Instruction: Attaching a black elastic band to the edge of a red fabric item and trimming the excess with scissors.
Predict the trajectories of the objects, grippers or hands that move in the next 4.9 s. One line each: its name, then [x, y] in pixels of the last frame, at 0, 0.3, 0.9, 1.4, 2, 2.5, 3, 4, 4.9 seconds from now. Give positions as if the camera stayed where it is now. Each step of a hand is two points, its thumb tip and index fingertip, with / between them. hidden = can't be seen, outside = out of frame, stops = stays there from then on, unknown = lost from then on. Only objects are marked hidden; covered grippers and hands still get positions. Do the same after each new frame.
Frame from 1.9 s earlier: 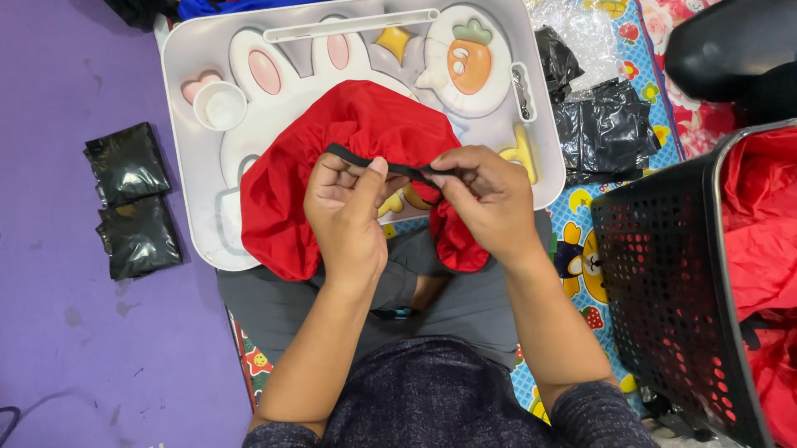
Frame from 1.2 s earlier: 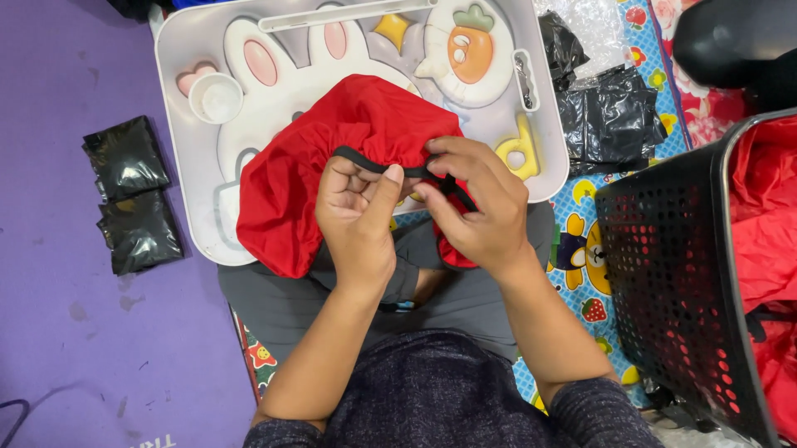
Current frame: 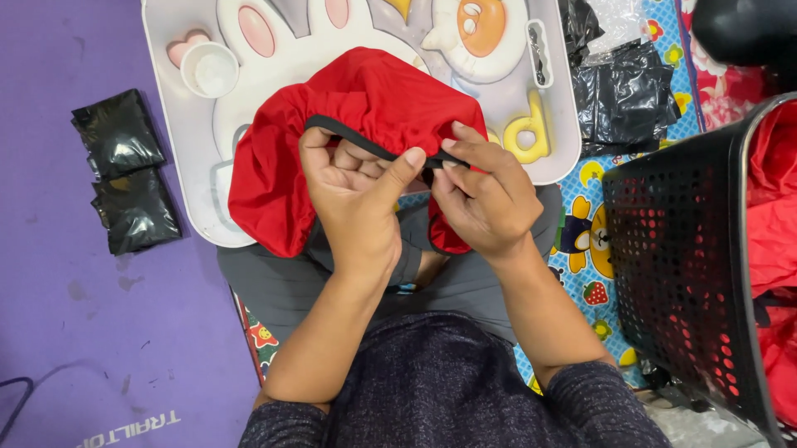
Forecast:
red fabric cover with black elastic trim: [355, 115] [354, 112] [350, 117] [351, 119] [344, 122] [334, 126] [325, 123] [305, 123] [297, 143]
left hand: [420, 148]/[343, 120] [402, 148]/[332, 118] [357, 151]/[301, 113] [374, 154]/[337, 138] [386, 159]/[331, 138] [379, 160]/[314, 129] [371, 151]/[320, 129] [415, 141]/[413, 117] [406, 133]/[399, 127]
right hand: [440, 155]/[449, 166] [442, 154]/[453, 163] [464, 156]/[481, 174] [435, 171]/[450, 171] [443, 172]/[444, 158] [442, 166]/[448, 152] [456, 158]/[455, 142] [439, 129]/[437, 135] [537, 303]/[532, 307]

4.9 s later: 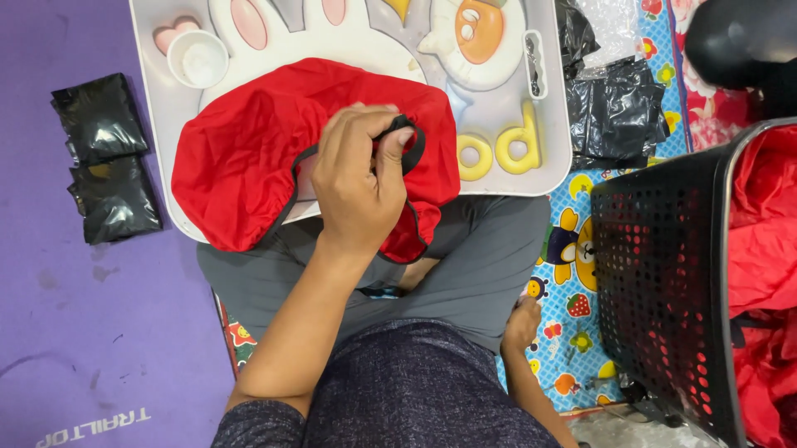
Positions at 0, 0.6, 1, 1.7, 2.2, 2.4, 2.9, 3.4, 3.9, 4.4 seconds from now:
red fabric cover with black elastic trim: [299, 131] [286, 135] [285, 132] [269, 134] [265, 137] [264, 137] [260, 133] stops
pink-handled scissors: hidden [546, 283] [509, 231] [476, 223] [482, 221] [510, 217] [504, 217] [505, 213] [510, 208] [562, 201]
left hand: [413, 126]/[405, 119] [402, 126]/[396, 127] [413, 136]/[406, 126] [399, 135]/[394, 135] [398, 135]/[397, 138] [397, 133]/[395, 136] [393, 140]/[394, 152] [396, 142]/[395, 150] [400, 146]/[399, 146] [389, 139]/[390, 147]
right hand: [524, 301]/[518, 304] [531, 308]/[539, 296] [483, 279]/[511, 259] [466, 276]/[491, 248] [482, 278]/[497, 253] [486, 277]/[511, 254] [501, 277]/[525, 253] [533, 270]/[536, 254] [538, 255]/[550, 244] [538, 260]/[574, 245]

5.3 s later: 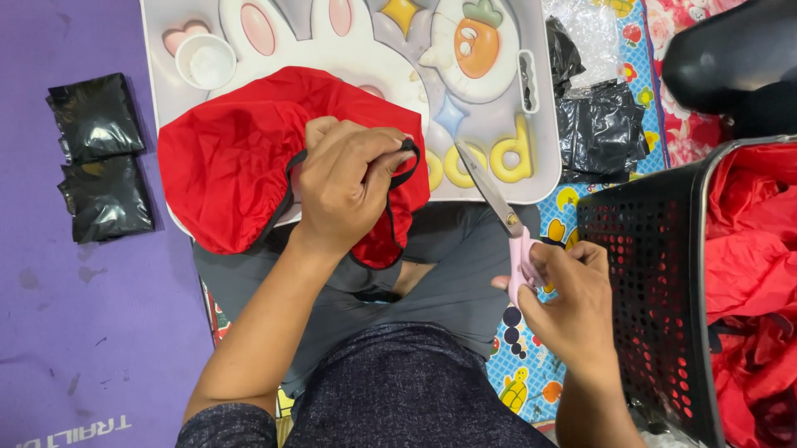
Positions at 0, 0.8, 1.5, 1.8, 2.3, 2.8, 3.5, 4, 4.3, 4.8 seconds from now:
red fabric cover with black elastic trim: [284, 137] [283, 133] [282, 132] [279, 136] [275, 134] [296, 136] [371, 146] [379, 149] [370, 150] [344, 141]
pink-handled scissors: [513, 223] [500, 223] [521, 216] [596, 227] [528, 281] hidden hidden hidden hidden hidden
left hand: [408, 142]/[404, 146] [409, 154]/[409, 160] [405, 152]/[404, 156] [406, 140]/[403, 120] [406, 144]/[396, 131] [428, 151]/[429, 150] [302, 153]/[306, 172] [237, 148]/[251, 171] [267, 147]/[266, 160] [172, 104]/[182, 116]
right hand: [506, 274]/[527, 267] [517, 280]/[530, 264] [535, 269]/[541, 254] [559, 257]/[571, 262] [522, 296]/[527, 295] [516, 228]/[521, 233] [499, 159]/[494, 178] [541, 176]/[549, 192] [450, 196]/[465, 178] [528, 146]/[527, 166]

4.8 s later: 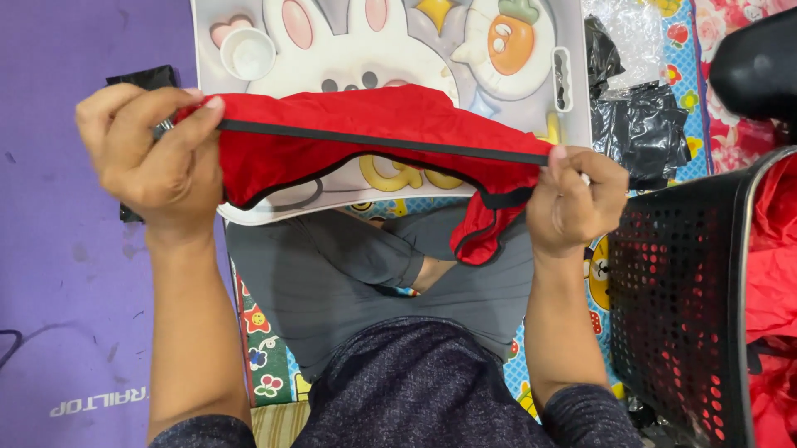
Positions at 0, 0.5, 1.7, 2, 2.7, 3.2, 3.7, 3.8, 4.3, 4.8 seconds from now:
red fabric cover with black elastic trim: [374, 134] [369, 145] [394, 140] [380, 144] [378, 137] [388, 151] [400, 151] [391, 151] [397, 168] [405, 170]
left hand: [212, 94]/[221, 106] [397, 214]/[423, 205] [264, 172]/[277, 200] [337, 178]/[341, 199] [234, 183]/[253, 202] [364, 192]/[374, 195] [304, 194]/[315, 208] [294, 195]/[294, 189] [346, 214]/[302, 210] [332, 189]/[330, 189]
right hand: [563, 144]/[560, 165] [440, 184]/[444, 202] [595, 151]/[569, 174] [542, 162]/[499, 175] [547, 137]/[528, 158] [465, 201]/[435, 227] [508, 158]/[503, 173] [513, 161]/[509, 173] [518, 194]/[525, 197] [548, 180]/[535, 193]

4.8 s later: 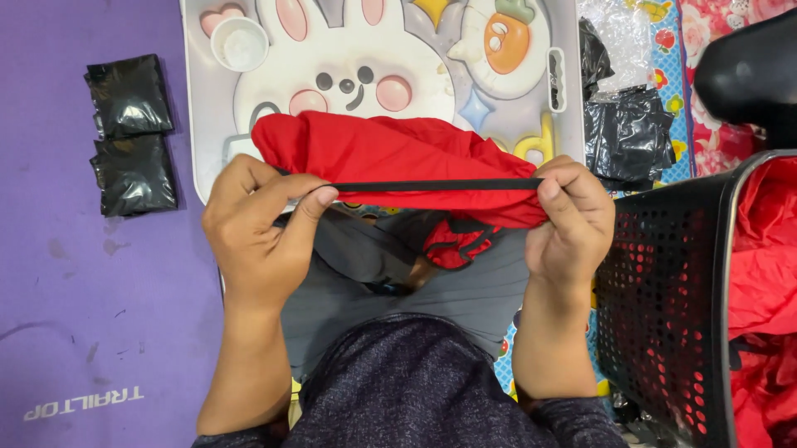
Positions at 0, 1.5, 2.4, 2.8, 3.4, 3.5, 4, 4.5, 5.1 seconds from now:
red fabric cover with black elastic trim: [405, 165] [415, 174] [408, 172] [399, 168] [403, 162] [402, 161] [399, 159] [406, 165] [412, 184]
left hand: [330, 183]/[328, 183] [373, 184]/[381, 213] [382, 173]/[372, 181] [431, 195]/[439, 196] [428, 200]/[412, 169] [422, 206]/[413, 176] [422, 190]/[410, 163] [429, 192]/[426, 181] [360, 198]/[376, 190]
right hand: [547, 177]/[533, 190] [523, 194]/[516, 203] [504, 183]/[498, 197] [486, 203]/[480, 212] [490, 201]/[482, 209] [492, 198]/[485, 207] [457, 211]/[480, 192] [552, 197]/[521, 205] [515, 194]/[523, 208]

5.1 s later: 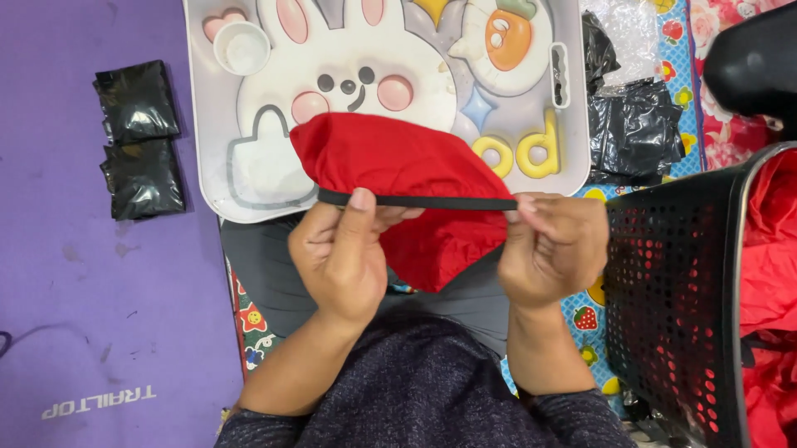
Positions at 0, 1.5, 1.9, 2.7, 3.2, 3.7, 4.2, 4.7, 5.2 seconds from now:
red fabric cover with black elastic trim: [411, 184] [388, 154] [389, 147] [382, 155] [378, 154] [383, 154] [388, 157] stops
small green pad: hidden hidden hidden hidden hidden [618, 214] [491, 204] [478, 201] [471, 201]
left hand: [359, 199]/[375, 190] [415, 189]/[428, 194] [389, 176]/[387, 163] [408, 188]/[404, 172] [403, 189]/[402, 172] [416, 195]/[413, 183] [432, 200]/[429, 187] [425, 193]/[417, 178] [425, 195]/[418, 179]
right hand: [515, 192]/[524, 206] [447, 197]/[444, 203] [584, 214]/[585, 212] [556, 254]/[550, 258] [544, 240]/[549, 235] [594, 210]/[640, 217] [489, 209]/[477, 191] [477, 203]/[453, 201] [473, 204]/[444, 201]

